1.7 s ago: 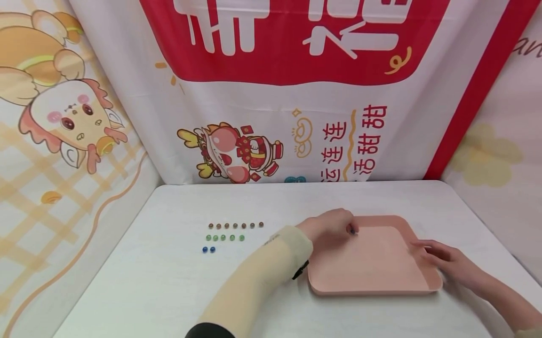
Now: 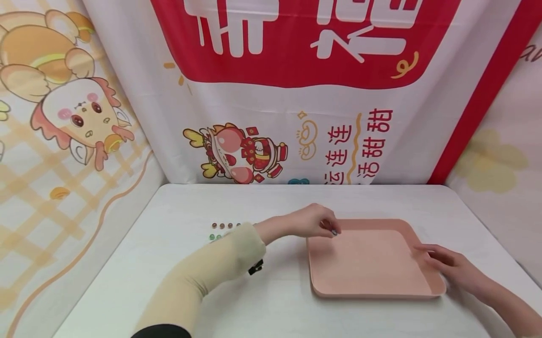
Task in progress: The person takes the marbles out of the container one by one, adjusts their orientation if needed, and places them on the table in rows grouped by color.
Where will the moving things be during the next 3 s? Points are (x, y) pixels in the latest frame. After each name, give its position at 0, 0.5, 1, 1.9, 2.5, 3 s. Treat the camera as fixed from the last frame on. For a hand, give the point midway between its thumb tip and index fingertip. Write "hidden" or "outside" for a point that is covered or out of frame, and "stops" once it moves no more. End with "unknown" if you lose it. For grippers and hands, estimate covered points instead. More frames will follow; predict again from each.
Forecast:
blue marble: (335, 232) (294, 223) (256, 227) (222, 242) (224, 249) (224, 250)
left hand: (332, 235) (292, 226) (255, 227) (220, 243) (221, 250) (221, 250)

